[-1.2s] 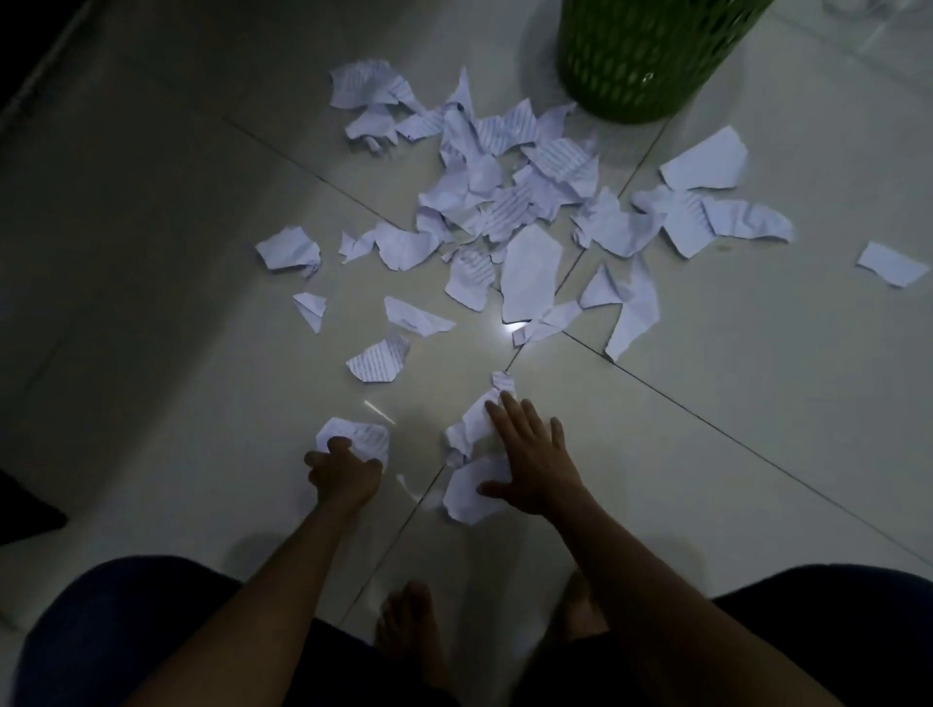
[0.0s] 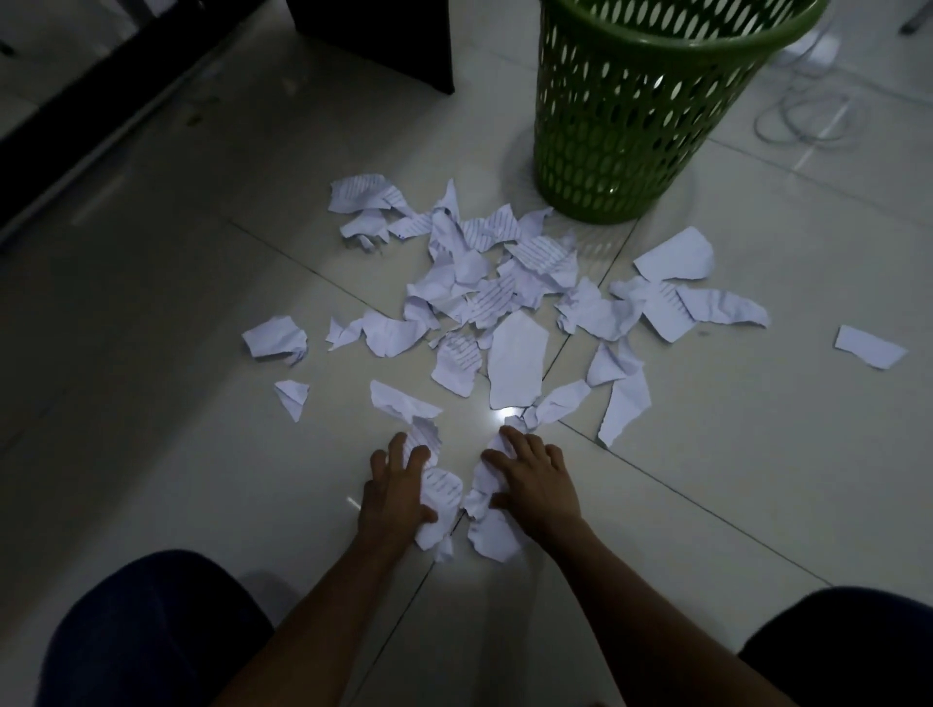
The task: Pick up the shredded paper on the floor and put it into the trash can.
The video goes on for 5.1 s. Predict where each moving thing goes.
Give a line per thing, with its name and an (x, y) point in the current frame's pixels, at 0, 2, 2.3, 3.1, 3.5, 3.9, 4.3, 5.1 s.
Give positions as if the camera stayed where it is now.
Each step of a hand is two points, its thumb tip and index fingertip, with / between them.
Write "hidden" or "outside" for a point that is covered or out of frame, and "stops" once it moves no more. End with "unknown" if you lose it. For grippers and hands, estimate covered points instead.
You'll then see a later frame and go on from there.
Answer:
bunch of torn white paper: (464, 496) (498, 448) (499, 448) (498, 453) (491, 449) (497, 439) (500, 426) (557, 176)
left hand: (439, 511)/(427, 448) (480, 364)/(482, 338) (501, 397)/(498, 379) (498, 407)/(483, 359) (482, 405)/(476, 374) (474, 403)/(478, 382) (485, 376)/(483, 377) (559, 25)/(575, 8)
right hand: (484, 499)/(485, 449) (508, 453)/(516, 391) (515, 418)/(514, 389) (514, 454)/(512, 344) (522, 425)/(508, 362) (524, 386)/(520, 372) (520, 362)/(520, 356) (627, 31)/(628, 19)

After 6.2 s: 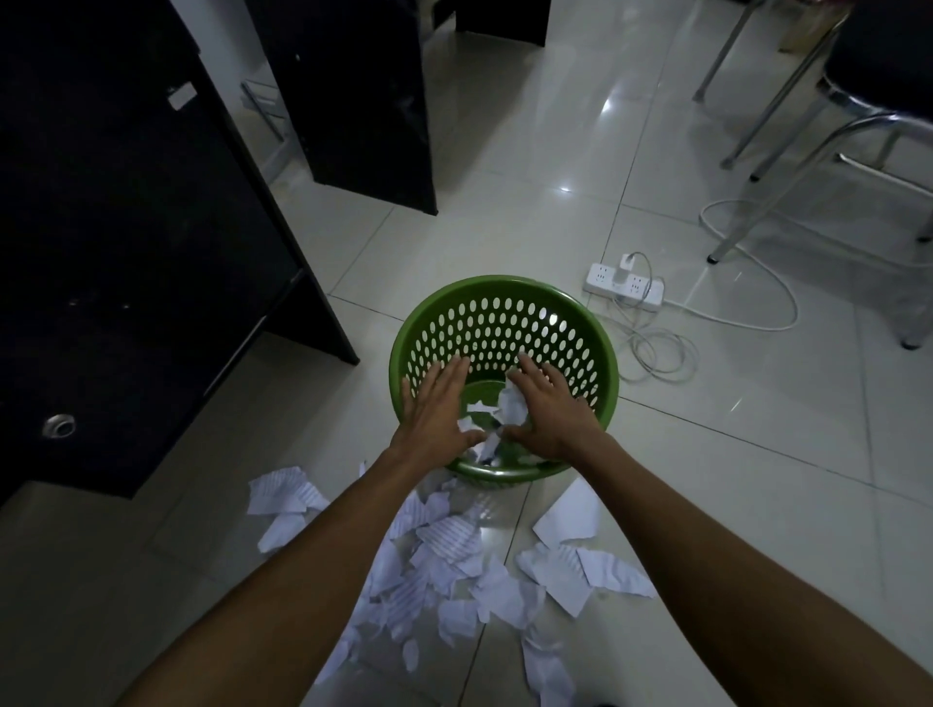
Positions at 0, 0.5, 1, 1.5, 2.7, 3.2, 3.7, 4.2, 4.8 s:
left hand: (486, 428)/(460, 353) (469, 423)/(456, 370) (408, 516)/(391, 464) outside outside outside outside outside outside
right hand: (497, 433)/(510, 367) (507, 428)/(519, 378) (465, 507)/(474, 465) outside outside/(545, 671) outside/(544, 682) outside/(522, 693) outside/(526, 698) outside/(538, 698)

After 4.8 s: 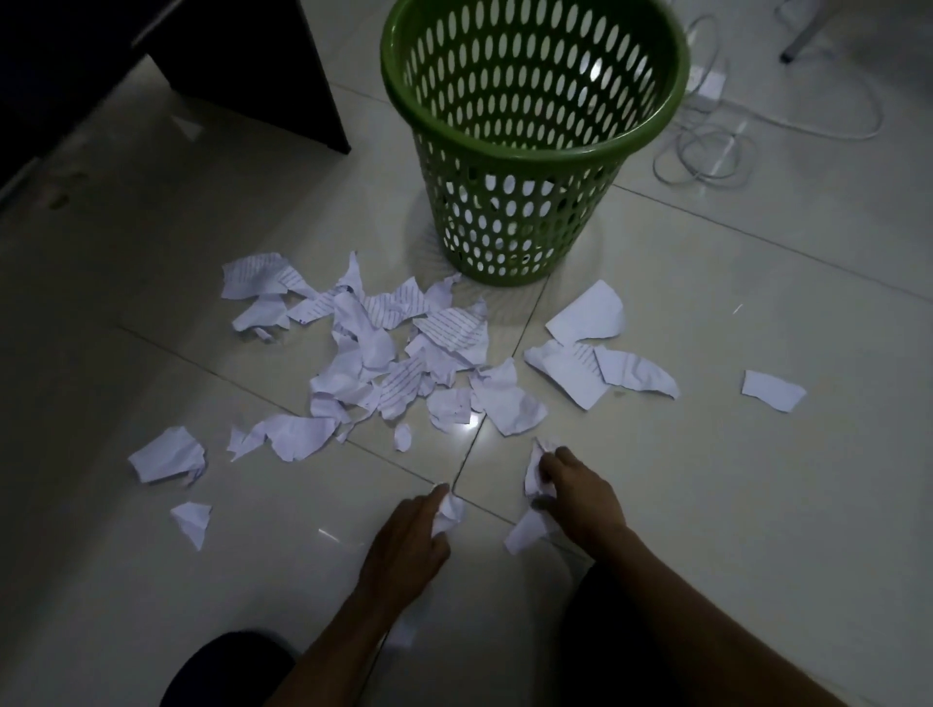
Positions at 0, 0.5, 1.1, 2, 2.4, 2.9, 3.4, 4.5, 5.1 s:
bunch of torn white paper: (459, 370) (459, 370) (459, 370) (452, 378) (440, 401) (447, 421) (453, 404) (513, 123) (521, 169)
left hand: (442, 529)/(439, 489) (465, 510)/(477, 495) (465, 488)/(417, 398) (454, 437)/(422, 344) (427, 408)/(413, 388) (424, 415)/(424, 417) (432, 389)/(430, 395) outside (473, 117)/(513, 54)
right hand: (531, 502)/(543, 477) (691, 394)/(762, 365) (602, 388)/(660, 351) (464, 404)/(459, 313) (443, 411)/(415, 367) (454, 422)/(446, 412) (464, 366)/(449, 367) outside (561, 122)/(535, 17)

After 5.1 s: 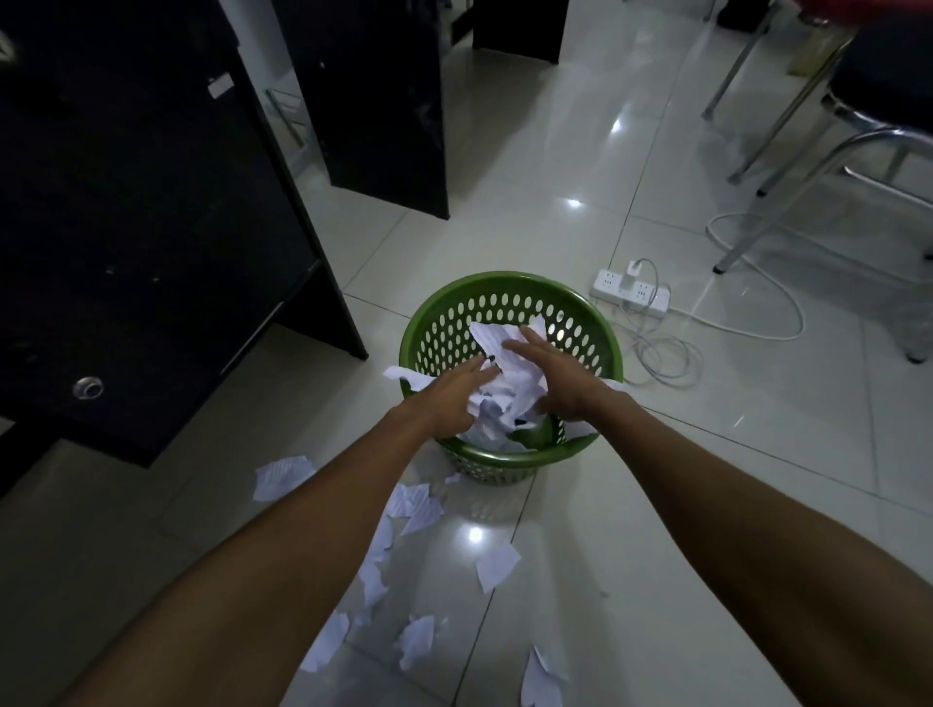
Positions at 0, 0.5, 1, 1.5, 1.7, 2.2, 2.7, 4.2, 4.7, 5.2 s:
bunch of torn white paper: (507, 386) (503, 411) stops
bunch of torn white paper: (405, 510) (405, 510) (405, 510) (405, 510) (405, 510) (405, 510) (405, 510) (371, 541) (362, 570) (374, 569)
left hand: (465, 413)/(494, 364) (477, 411)/(493, 367) (395, 435)/(383, 392) (314, 596)/(299, 551) (291, 671)/(267, 627) outside (247, 681)/(209, 678) (362, 560)/(348, 532) (338, 566)/(336, 555) (355, 564)/(351, 565)
right hand: (531, 415)/(508, 342) (553, 393)/(546, 336) (500, 424)/(517, 365) (441, 542)/(449, 470) (459, 654)/(470, 567) outside/(541, 682) (476, 667)/(512, 586) (376, 579)/(382, 487) (343, 632)/(338, 532) (357, 577)/(359, 567)

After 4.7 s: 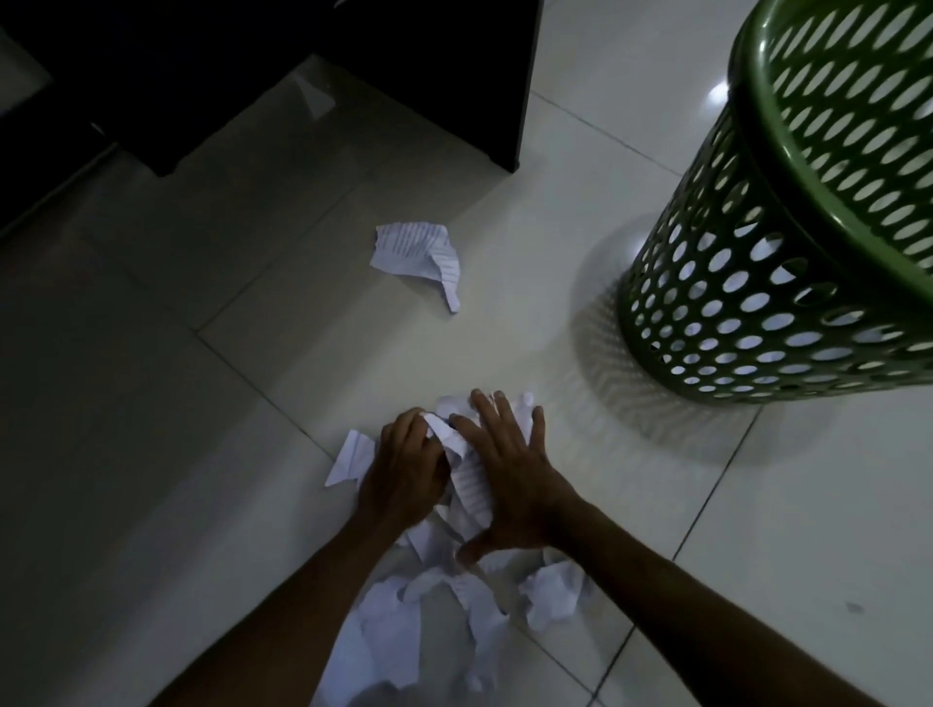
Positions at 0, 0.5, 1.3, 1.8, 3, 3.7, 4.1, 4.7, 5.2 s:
bunch of torn white paper: (464, 466) (476, 467) (728, 330) outside (743, 301) stops
left hand: (444, 457)/(440, 439) (473, 462)/(462, 460) outside/(915, 318) outside outside (438, 506)/(394, 446) (406, 517)/(356, 452) (436, 491)/(386, 442) (422, 491)/(379, 440)
right hand: (451, 554)/(455, 410) (475, 481)/(476, 466) outside/(925, 246) outside outside (610, 672)/(654, 524) (546, 561)/(581, 477) (399, 278)/(421, 216) (467, 406)/(462, 366)

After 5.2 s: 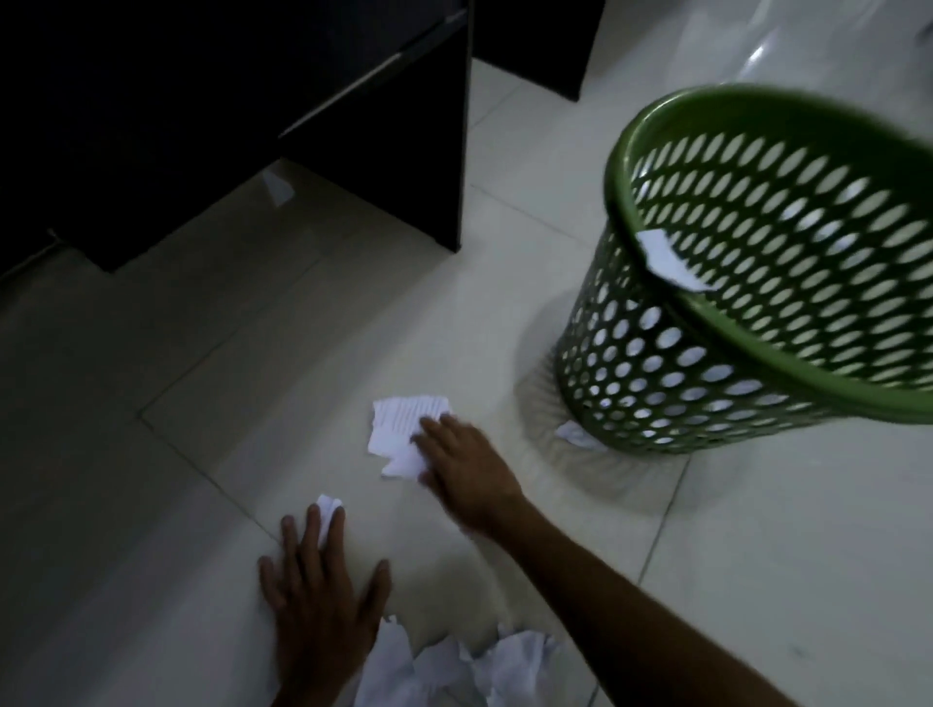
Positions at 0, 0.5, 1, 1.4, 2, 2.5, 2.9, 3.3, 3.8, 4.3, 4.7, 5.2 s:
bunch of torn white paper: (445, 668) (445, 668) (445, 668) (445, 668) (471, 592) (465, 573) (458, 573) (477, 576) (472, 574) (494, 594) (616, 494) outside
left hand: (379, 563)/(334, 512) (380, 556)/(342, 511) (383, 561)/(349, 521) (397, 675)/(360, 580) (444, 610)/(390, 544) (472, 646)/(427, 532) (435, 606)/(436, 567) (416, 628)/(440, 585) (432, 624)/(448, 607) (472, 662)/(479, 570) (564, 531)/(569, 433) (807, 263)/(852, 218)
right hand: (423, 471)/(417, 430) (563, 377)/(571, 298) (665, 293)/(726, 292) (525, 516)/(532, 449) (497, 520)/(523, 462) (485, 658)/(471, 507) (494, 605)/(471, 545) (502, 651)/(504, 510) (474, 613)/(482, 518) (501, 579)/(492, 556) (681, 497)/(644, 466) outside

